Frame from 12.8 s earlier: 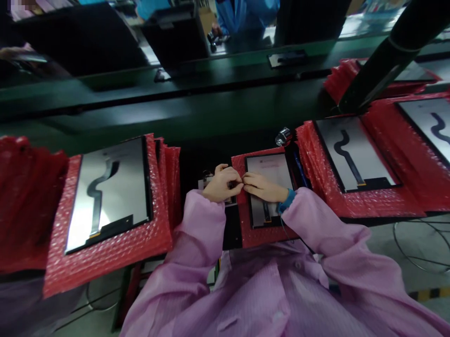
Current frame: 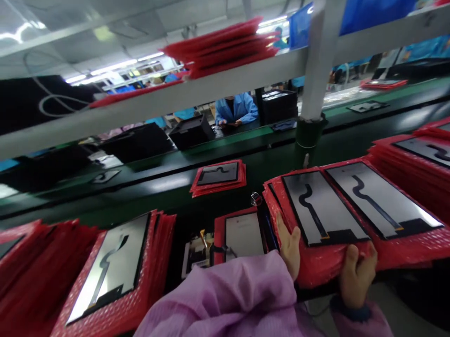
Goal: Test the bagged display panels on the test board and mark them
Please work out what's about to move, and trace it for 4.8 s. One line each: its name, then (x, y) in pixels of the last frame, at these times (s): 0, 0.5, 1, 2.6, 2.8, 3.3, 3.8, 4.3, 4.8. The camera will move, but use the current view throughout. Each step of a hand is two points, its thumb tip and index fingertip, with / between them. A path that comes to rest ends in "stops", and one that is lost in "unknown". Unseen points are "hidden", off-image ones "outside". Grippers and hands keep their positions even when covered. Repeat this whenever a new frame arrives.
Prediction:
stack of panels in red bubble bags: (320, 217) (327, 214) (311, 206) stops
blue marker pen: (271, 232) (271, 232) (271, 232) (263, 219) (266, 224) (250, 306) (264, 299) (260, 286) (273, 304)
left hand: (293, 225)/(280, 212) (285, 237)/(283, 222) (195, 298)/(200, 290) (224, 294)/(226, 276) (224, 294)/(227, 277) (229, 323)/(238, 325) (198, 297)/(206, 302) (213, 292)/(217, 291) (212, 292)/(216, 290)
right hand: (351, 244)/(363, 236) (346, 261)/(373, 250) unknown

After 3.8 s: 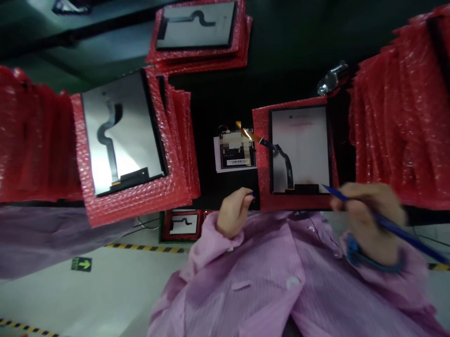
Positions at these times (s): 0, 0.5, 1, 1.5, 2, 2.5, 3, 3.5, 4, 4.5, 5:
display panel with flex cable: (300, 150) (300, 150) (300, 150) (300, 150) (300, 150) (300, 150) (300, 150) (300, 150) (300, 150) (302, 153) (279, 164)
blue marker pen: (383, 222) (331, 198) (388, 224) hidden outside (442, 237) (339, 227) (345, 153) (360, 151) stops
left hand: (251, 195)/(254, 199) (264, 192)/(263, 191) (262, 193)/(262, 191) (258, 191)/(256, 189) (257, 191)/(255, 187) (299, 226)/(305, 222) (295, 228)/(301, 208) (258, 171)/(255, 161) (260, 164)/(254, 152) (277, 191)/(278, 177) (242, 167)/(255, 157)
right hand: (333, 194)/(332, 194) (307, 181)/(314, 195) (354, 199)/(345, 197) outside outside (394, 218)/(363, 233) (305, 206)/(292, 206) (330, 167)/(345, 156) (327, 190)/(335, 172) (325, 190)/(334, 173) (281, 233)/(289, 195)

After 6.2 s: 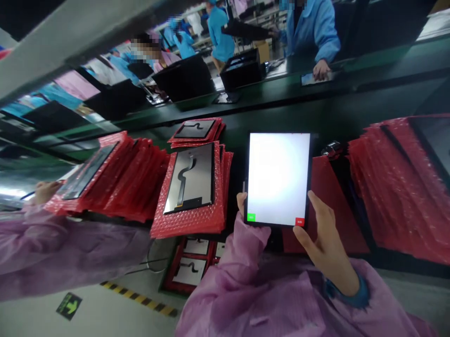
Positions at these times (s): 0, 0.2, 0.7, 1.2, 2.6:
left hand: (257, 198)/(262, 185) (246, 192)/(271, 180) unknown
right hand: (297, 226)/(312, 192) (292, 225)/(318, 181) (275, 193)/(265, 184) (324, 213)/(313, 199) unknown

